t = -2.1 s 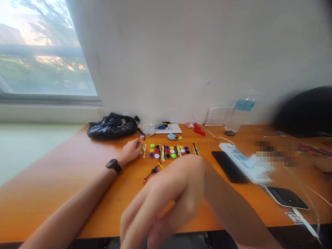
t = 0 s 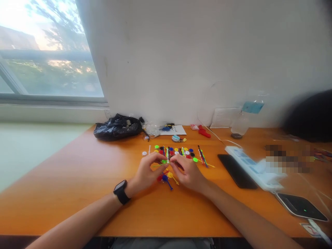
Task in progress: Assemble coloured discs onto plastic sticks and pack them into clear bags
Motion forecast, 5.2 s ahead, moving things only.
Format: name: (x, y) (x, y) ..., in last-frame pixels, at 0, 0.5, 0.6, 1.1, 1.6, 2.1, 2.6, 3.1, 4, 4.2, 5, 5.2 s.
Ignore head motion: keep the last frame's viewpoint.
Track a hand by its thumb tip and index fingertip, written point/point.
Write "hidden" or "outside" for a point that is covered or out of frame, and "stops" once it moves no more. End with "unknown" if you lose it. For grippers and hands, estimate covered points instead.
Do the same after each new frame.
green plastic disc: (164, 162) (165, 162) (167, 163) (167, 159) (165, 158) (166, 159) (167, 161) (173, 158) (170, 170) stops
green plastic stick: (168, 155) (166, 163) (165, 166) (168, 160) (166, 158) (166, 157) (168, 162) (173, 158) (170, 170) stops
left hand: (167, 165)/(167, 161) (167, 165)/(168, 158) (164, 160)/(168, 158) (166, 161)/(166, 156) (164, 158)/(163, 154) (166, 160)/(166, 156) (167, 163)/(167, 158) (167, 164)/(169, 160) (170, 183)/(175, 164) (174, 187)/(176, 162) (174, 185)/(175, 163) (169, 174)/(167, 159)
right hand: (172, 164)/(171, 166) (173, 162)/(172, 165) (174, 160)/(173, 163) (179, 159)/(178, 144) (176, 159)/(176, 163) (172, 163)/(168, 161) (171, 164)/(169, 163) (174, 160)/(175, 161) (172, 173)/(168, 168) (171, 171)/(169, 168) (168, 166)/(171, 168) (170, 166)/(173, 170)

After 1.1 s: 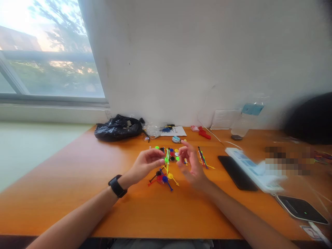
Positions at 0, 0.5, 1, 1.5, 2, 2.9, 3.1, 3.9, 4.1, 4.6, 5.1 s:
green plastic disc: (167, 160) (165, 159) (166, 160) (167, 162) (173, 159) (170, 171) (171, 171) (170, 172) (171, 172) (170, 171) hidden
green plastic stick: (168, 160) (166, 159) (166, 157) (168, 163) (173, 159) (170, 171) (170, 172) (170, 173) (171, 173) (173, 173) hidden
left hand: (167, 162)/(166, 157) (165, 159)/(164, 155) (166, 161)/(166, 157) (167, 164)/(167, 159) (168, 165)/(169, 161) (170, 184)/(175, 165) (174, 188)/(176, 163) (174, 186)/(175, 164) (170, 175)/(167, 160) (166, 174)/(166, 161) (147, 153)/(147, 153)
right hand: (179, 160)/(178, 145) (176, 160)/(176, 164) (172, 164)/(168, 162) (171, 164)/(169, 164) (174, 161)/(175, 162) (172, 174)/(168, 169) (172, 172)/(170, 169) (168, 167)/(171, 169) (170, 167)/(173, 171) (166, 173)/(167, 171) (168, 170)/(168, 167)

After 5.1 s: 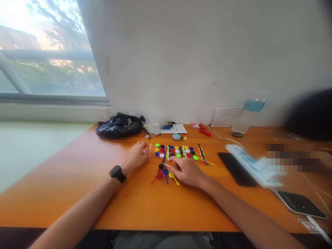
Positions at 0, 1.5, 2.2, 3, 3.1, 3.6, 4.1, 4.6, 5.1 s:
white plastic disc: (145, 151) hidden (161, 156) (161, 153) (163, 154) (164, 158) (163, 159) (164, 160) (167, 160)
white plastic stick: (150, 151) (158, 148) (181, 146) (162, 152) (162, 155) (165, 158) (166, 159) (166, 160) (167, 162)
left hand: (148, 150)/(148, 150) (158, 147)/(157, 152) (161, 153)/(165, 149) (168, 160)/(168, 152) (168, 160)/(168, 152) (167, 160)/(170, 156) (167, 160)/(168, 158) (167, 161)/(169, 160) (166, 159)/(167, 156)
right hand: (168, 166)/(168, 163) (170, 165)/(166, 155) (179, 150)/(181, 155) (173, 156)/(173, 155) (171, 157)/(171, 157) (171, 160)/(169, 162) (172, 161)/(169, 163) (172, 161)/(170, 163) (175, 153)/(172, 151)

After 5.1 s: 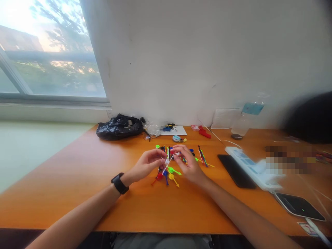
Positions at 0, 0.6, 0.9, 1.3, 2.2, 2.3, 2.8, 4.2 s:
white plastic disc: (167, 162) (164, 157) (162, 156) (153, 144) (150, 142) (150, 143) (152, 152) (158, 169)
white plastic stick: (168, 164) (165, 157) (162, 156) (153, 144) (149, 142) (150, 143) (152, 152) (157, 170)
left hand: (166, 161)/(167, 158) (164, 157)/(163, 154) (162, 154)/(160, 153) (152, 145)/(153, 143) (140, 135)/(148, 141) (143, 136)/(149, 141) (154, 149)/(153, 153) (157, 147)/(157, 142)
right hand: (175, 155)/(172, 153) (186, 150)/(192, 170) (183, 150)/(184, 169) (181, 151)/(183, 169) (180, 152)/(180, 170) (180, 152)/(180, 170) (179, 153)/(180, 171) (167, 163)/(169, 160)

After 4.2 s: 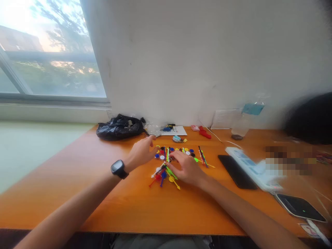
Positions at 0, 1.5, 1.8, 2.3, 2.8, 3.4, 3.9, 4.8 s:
clear plastic bag: (153, 129) (166, 124) (168, 129) (160, 125) (167, 133) (162, 123) (163, 105) (156, 121)
left hand: (158, 148)/(157, 143) (170, 110)/(164, 116) (167, 109)/(153, 120) (162, 106)/(155, 118) (167, 115)/(157, 124) (152, 100)/(147, 109) (146, 99)/(146, 101) (142, 118)/(142, 111)
right hand: (168, 164)/(169, 161) (171, 120)/(173, 124) (176, 125)/(178, 128) (168, 135)/(169, 137) (173, 129)/(172, 122) (180, 129)/(181, 131) (159, 117)/(157, 82) (175, 113)/(169, 113)

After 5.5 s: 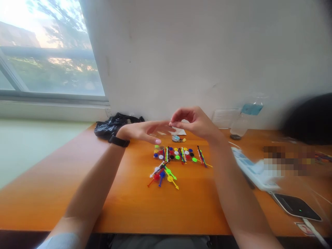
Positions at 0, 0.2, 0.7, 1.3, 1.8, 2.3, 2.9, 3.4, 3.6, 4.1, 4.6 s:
white plastic disc: (157, 169) (157, 169) (157, 169) (157, 169) (157, 169) (157, 169) (156, 169) (159, 146) (169, 130) stops
white plastic stick: (156, 171) (156, 171) (156, 171) (156, 171) (156, 171) (156, 171) (155, 170) (158, 147) (168, 132) (172, 130) (171, 129)
clear plastic bag: (161, 131) (162, 131) (161, 136) (165, 145) (155, 138) (145, 128) (146, 127) (146, 125) (147, 126) (159, 132) (160, 130)
left hand: (162, 145)/(178, 127) (164, 141)/(181, 127) (167, 148)/(180, 134) (178, 165)/(187, 148) (167, 155)/(167, 139) (153, 136)/(150, 124) (155, 136)/(156, 120) (155, 133)/(156, 115) (155, 137)/(158, 117) (166, 146)/(173, 128) (170, 139)/(175, 124)
right hand: (172, 124)/(173, 124) (173, 123)/(175, 123) (181, 156)/(171, 141) (201, 200)/(169, 172) (189, 161)/(170, 141) (166, 157)/(165, 157) (161, 171)/(161, 167) (165, 146)/(165, 146) (177, 128)/(175, 127) (179, 128)/(175, 129) (180, 125)/(178, 127)

